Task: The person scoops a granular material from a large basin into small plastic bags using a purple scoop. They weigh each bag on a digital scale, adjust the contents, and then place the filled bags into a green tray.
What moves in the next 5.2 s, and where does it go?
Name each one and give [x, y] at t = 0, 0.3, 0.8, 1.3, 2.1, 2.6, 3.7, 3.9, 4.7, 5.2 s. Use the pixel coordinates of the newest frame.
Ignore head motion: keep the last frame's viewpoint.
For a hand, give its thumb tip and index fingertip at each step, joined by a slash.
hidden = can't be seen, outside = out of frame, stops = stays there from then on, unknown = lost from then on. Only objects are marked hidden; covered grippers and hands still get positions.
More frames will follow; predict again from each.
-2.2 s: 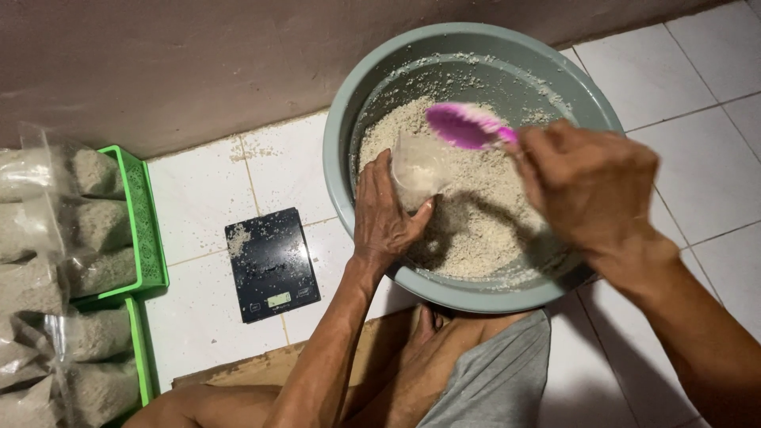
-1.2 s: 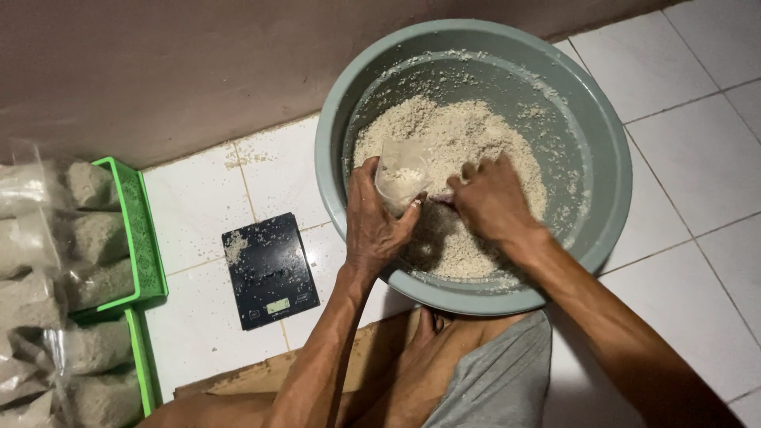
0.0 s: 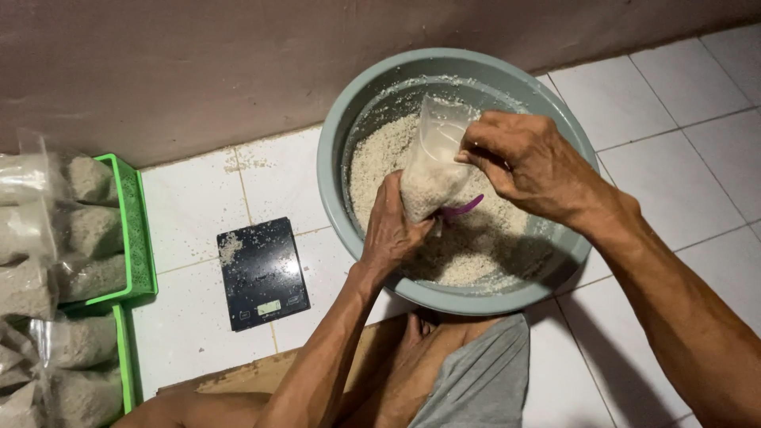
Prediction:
clear zip bag of granules: [435, 166] [436, 174] [449, 197] [461, 219] [458, 195] [460, 182] [458, 197] [461, 194] [453, 185] [392, 179]
left hand: [437, 218]/[407, 168] [450, 230]/[415, 176] [404, 197]/[390, 163] [432, 211]/[404, 170] [483, 265]/[428, 182] [485, 252]/[422, 173] [463, 239]/[442, 197] [461, 241]/[443, 200] [472, 245]/[422, 177] [417, 219]/[361, 187]
right hand: [468, 157]/[462, 159] [468, 162]/[461, 168] [490, 193]/[478, 197] [498, 215]/[489, 217] [492, 177]/[489, 188] [491, 175]/[496, 184] [493, 220]/[498, 207] [496, 219]/[496, 193] [475, 188]/[478, 196] [439, 203]/[431, 185]

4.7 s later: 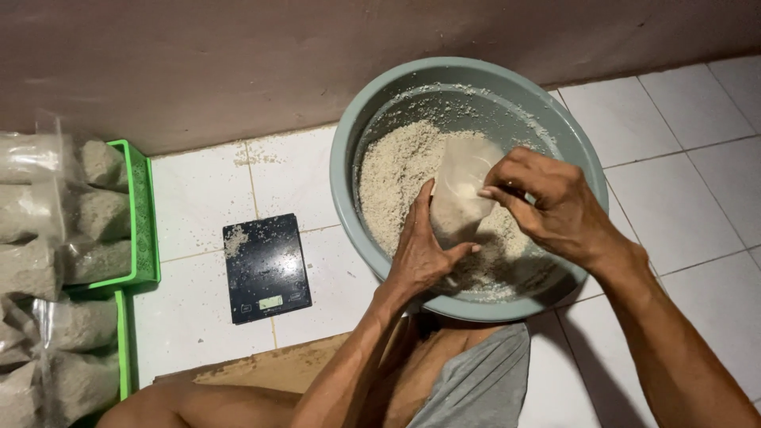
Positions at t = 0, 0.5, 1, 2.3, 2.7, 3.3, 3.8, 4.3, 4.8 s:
clear zip bag of granules: [464, 188] [407, 178] [267, 227] [247, 238] stops
left hand: [479, 248]/[433, 179] [428, 219]/[374, 184] [296, 268]/[247, 242] [279, 257]/[227, 242] [277, 263]/[221, 242] [191, 295]/[177, 291] [196, 295]/[191, 294] [199, 294]/[198, 293] [198, 293]/[198, 291]
right hand: [487, 191]/[489, 199] [455, 202]/[448, 183] [305, 210]/[284, 224] [265, 236]/[253, 238] [269, 241]/[251, 236] [353, 218]/[354, 206] [430, 242]/[416, 227] [423, 243]/[417, 242] [460, 234]/[456, 220]

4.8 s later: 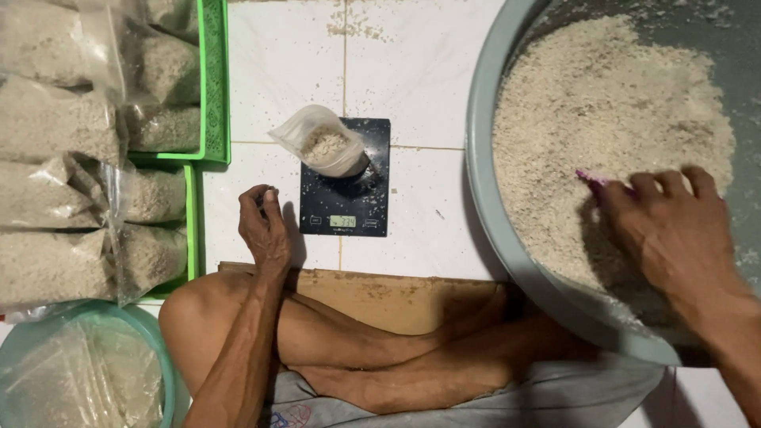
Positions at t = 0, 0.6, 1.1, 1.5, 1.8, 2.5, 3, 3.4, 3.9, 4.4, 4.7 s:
purple plastic scoop: [597, 185] [645, 177] [627, 150] [637, 153] [584, 170] [598, 139] [401, 92] [370, 106] [333, 137] [339, 126] [344, 116]
left hand: [267, 193]/[267, 188] [264, 191]/[270, 188] [269, 186]/[278, 190] [290, 189]/[290, 192] [275, 185]/[285, 189] [265, 192]/[272, 189] [259, 193]/[267, 189] [260, 192]/[268, 187] [259, 192]/[269, 187] [234, 152]/[267, 140] [241, 113]/[308, 116]
right hand: [616, 213]/[616, 191] [693, 211]/[695, 198] [678, 180]/[662, 179] [681, 181]/[664, 185] [609, 190]/[603, 198] [631, 171]/[633, 172] [443, 117]/[444, 103] [409, 120]/[417, 112] [368, 136]/[356, 131] [383, 144]/[380, 128] [383, 135]/[384, 121]

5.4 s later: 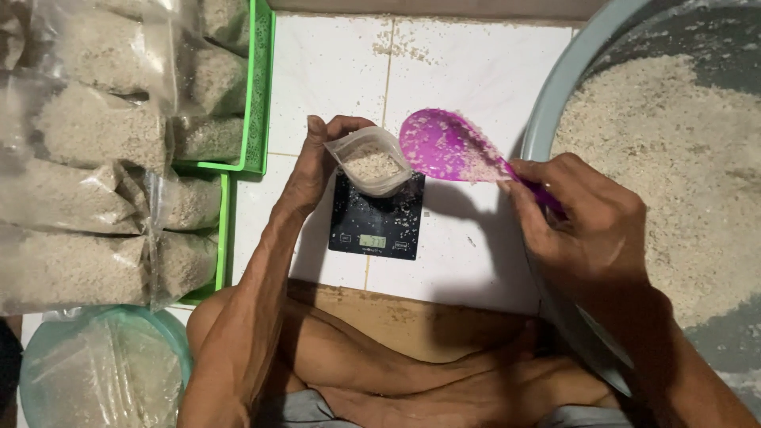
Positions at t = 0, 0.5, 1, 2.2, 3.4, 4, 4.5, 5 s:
purple plastic scoop: [461, 152] [601, 176] [635, 210] [650, 213] [662, 258] stops
clear zip bag of granules: [372, 163] [371, 163] [372, 162] [338, 161] [370, 191] [374, 211] [380, 366] outside
left hand: [309, 122]/[371, 129] [294, 128]/[356, 131] [295, 133]/[350, 134] [273, 146]/[311, 129] [310, 197]/[333, 158] [322, 200]/[333, 202] outside/[267, 353] outside
right hand: [512, 185]/[511, 172] [642, 216]/[651, 204] [680, 250]/[682, 241] [661, 247]/[649, 264] [381, 226]/[400, 171] [420, 212]/[415, 209] [427, 408]/[429, 397] outside

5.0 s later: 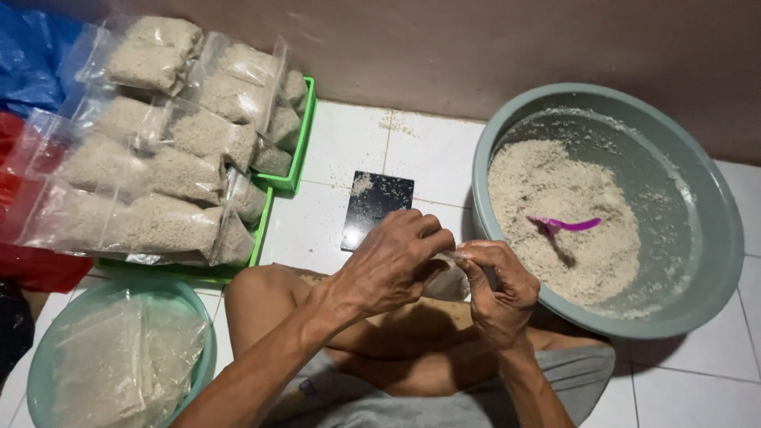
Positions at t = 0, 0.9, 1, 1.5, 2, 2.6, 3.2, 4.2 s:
clear zip bag of granules: [448, 278] [440, 296] [437, 299] [429, 312] [423, 305] [416, 309] [387, 283] [109, 109]
left hand: [441, 266]/[446, 253] [440, 279]/[437, 278] [443, 283]/[432, 281] [410, 306]/[415, 293] [389, 309]/[403, 291] [380, 299]/[385, 299] [355, 323]/[342, 254] [110, 110]/[78, 131]
right hand: [461, 256]/[460, 256] [455, 283]/[454, 278] [452, 283]/[450, 280] [444, 302]/[445, 298] [439, 300]/[440, 302] [443, 303]/[437, 302] [418, 268]/[415, 268] [380, 250]/[378, 246]

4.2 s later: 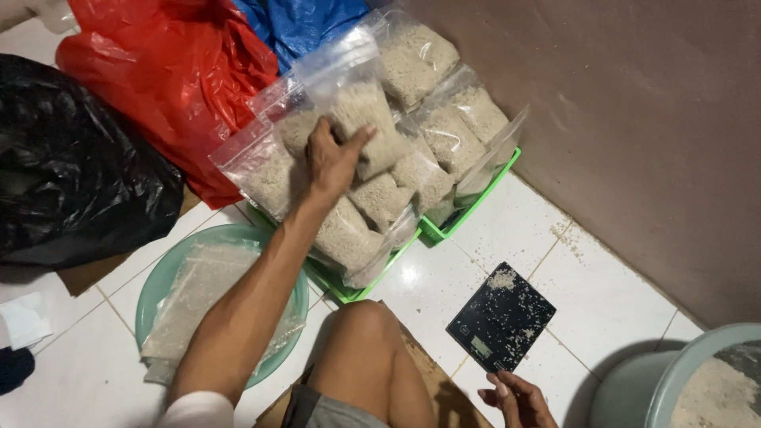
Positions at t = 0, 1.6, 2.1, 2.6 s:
left hand: [369, 126]/[323, 116] [351, 161]/[339, 132] [199, 276]/[151, 258] [260, 272]/[195, 247]

